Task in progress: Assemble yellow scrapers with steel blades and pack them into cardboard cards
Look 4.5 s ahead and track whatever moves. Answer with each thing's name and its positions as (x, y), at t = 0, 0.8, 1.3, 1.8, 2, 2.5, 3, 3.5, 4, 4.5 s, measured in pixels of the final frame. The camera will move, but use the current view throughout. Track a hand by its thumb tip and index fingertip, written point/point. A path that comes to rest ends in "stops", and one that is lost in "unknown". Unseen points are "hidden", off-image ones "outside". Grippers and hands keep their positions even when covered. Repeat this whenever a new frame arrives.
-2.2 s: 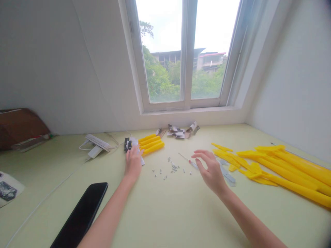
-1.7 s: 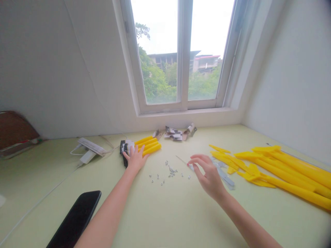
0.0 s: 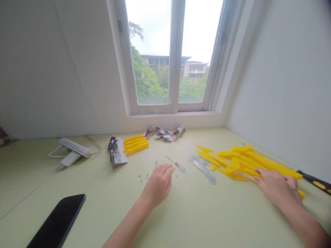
yellow scraper handle: (265, 182) (178, 191) (163, 188) (165, 192) (166, 195) (167, 197) (166, 206) (166, 209) (162, 211) (160, 211)
steel scraper blade: hidden hidden (198, 163) (185, 157) (182, 158) (181, 163) (176, 167) (173, 169) (167, 172) (164, 171)
left hand: (169, 178)/(178, 170) (165, 170)/(170, 168) (154, 166)/(158, 165) (158, 167)/(161, 168) (159, 168)/(162, 168) (162, 169)/(165, 170) (172, 176)/(176, 171) (172, 179)/(175, 170) (165, 172)/(170, 175) (163, 170)/(165, 174)
right hand: (254, 171)/(255, 174) (174, 184)/(172, 182) (205, 168)/(206, 173) (187, 156)/(184, 157) (181, 155)/(179, 153) (180, 158)/(179, 160) (175, 163)/(172, 162) (172, 165)/(171, 165) (167, 169)/(166, 168) (167, 169)/(165, 170)

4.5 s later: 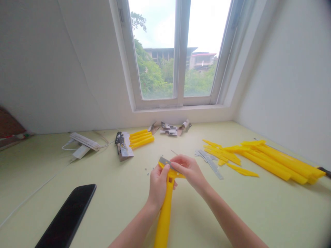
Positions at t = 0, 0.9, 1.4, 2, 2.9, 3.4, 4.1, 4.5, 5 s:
yellow scraper handle: (167, 203) (162, 203) (163, 203) (162, 205) (154, 197) (157, 198) (158, 201) stops
steel scraper blade: (170, 165) (163, 161) (164, 161) (165, 162) (157, 157) (160, 159) (164, 162) (169, 165) (163, 161)
yellow blade clamp plate: hidden (216, 154) (216, 154) (216, 154) (216, 154) (215, 153) (204, 146) (175, 156) (172, 163)
left hand: (168, 164)/(171, 168) (161, 160)/(163, 164) (162, 160)/(165, 163) (161, 161)/(164, 162) (157, 158)/(158, 163) (160, 159)/(161, 165) (164, 161)/(164, 165) (169, 164)/(168, 168) (168, 164)/(170, 168)
right hand: (173, 163)/(171, 163) (173, 166)/(173, 170) (174, 165)/(176, 169) (174, 165)/(176, 170) (196, 152)/(192, 151) (217, 155)/(215, 151) (204, 147)/(206, 147) (175, 161)/(179, 163) (173, 165)/(171, 165)

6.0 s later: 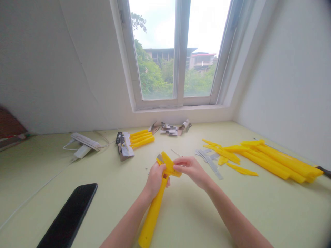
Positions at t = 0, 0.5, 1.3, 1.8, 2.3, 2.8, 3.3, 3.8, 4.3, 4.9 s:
yellow scraper handle: (156, 203) (156, 202) (156, 203) (157, 203) (156, 203) (157, 203) (156, 203) (157, 201) (152, 190) (154, 193)
steel scraper blade: (160, 158) (163, 159) (166, 160) (167, 160) (167, 160) (168, 160) (170, 161) (171, 160) (157, 153) (161, 155)
yellow blade clamp plate: (169, 163) (167, 164) (166, 165) (167, 165) (167, 165) (168, 165) (170, 167) (171, 165) (157, 158) (161, 160)
left hand: (166, 164)/(168, 167) (161, 163)/(166, 169) (166, 162)/(167, 167) (166, 162)/(168, 167) (166, 163)/(168, 166) (166, 162)/(169, 165) (168, 163)/(171, 167) (171, 164)/(173, 170) (158, 156)/(159, 161) (162, 158)/(163, 163)
right hand: (174, 167)/(171, 166) (173, 168)/(171, 165) (172, 169)/(169, 161) (171, 169)/(170, 164) (171, 169)/(170, 164) (171, 167)/(170, 161) (172, 169)/(175, 173) (174, 165)/(175, 170) (188, 164)/(185, 166) (187, 168)/(183, 170)

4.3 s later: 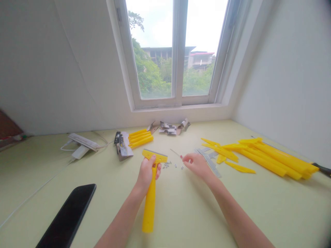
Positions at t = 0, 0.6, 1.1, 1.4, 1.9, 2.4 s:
yellow scraper handle: (151, 189) (154, 192) (155, 197) (156, 198) (155, 198) (154, 195)
steel scraper blade: (156, 152) (160, 154) (164, 157) stops
yellow blade clamp plate: (155, 157) (159, 159) (163, 162) stops
small metal screw: (182, 168) (182, 168) (170, 165) (170, 166) hidden hidden
left hand: (157, 155)/(158, 160) (161, 158)/(162, 162) (166, 161)/(168, 166) (167, 161)/(168, 166) (167, 162)/(169, 166) (164, 160)/(165, 164)
right hand: (187, 163)/(184, 165) (186, 166)/(182, 169) (171, 166)/(169, 169) (171, 166)/(170, 167) (173, 169)/(171, 161) (187, 162)/(185, 166)

